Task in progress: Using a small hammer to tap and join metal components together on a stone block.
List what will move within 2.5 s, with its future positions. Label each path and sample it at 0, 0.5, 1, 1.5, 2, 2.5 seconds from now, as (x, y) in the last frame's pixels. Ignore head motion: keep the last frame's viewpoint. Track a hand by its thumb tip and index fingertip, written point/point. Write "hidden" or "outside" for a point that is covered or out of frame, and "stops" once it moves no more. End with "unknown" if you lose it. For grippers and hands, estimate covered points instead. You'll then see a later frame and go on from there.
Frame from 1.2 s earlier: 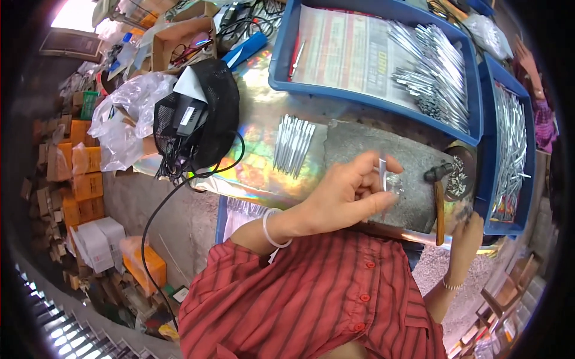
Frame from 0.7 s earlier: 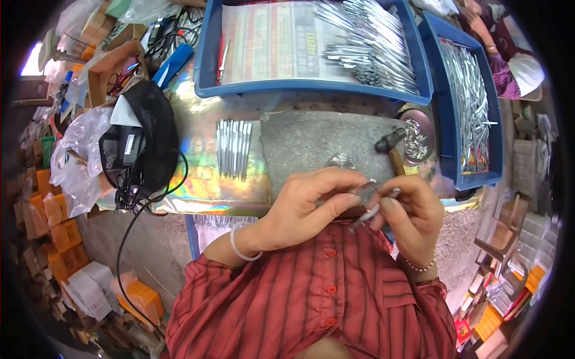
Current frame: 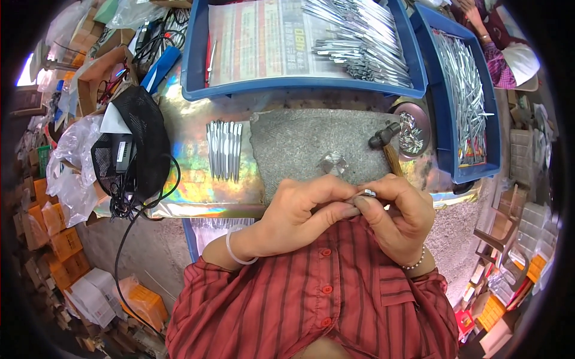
plain silver metal compass leg: (350, 200) (347, 198) (353, 196) (355, 206) (363, 217) (370, 215)
silver metal compass leg with screw fitting: (367, 195) (340, 220) (357, 200) (358, 210) (366, 221) (374, 219)
left hand: (350, 209)/(350, 198) (350, 205)/(349, 197) (367, 170)/(363, 173) (376, 187)/(368, 186) (387, 202)/(377, 202) (392, 201)/(383, 201)
right hand: (358, 200)/(365, 189) (357, 179)/(364, 187) (365, 146)/(373, 157) (376, 157)/(382, 171) (390, 173)/(392, 183) (398, 175)/(398, 185)

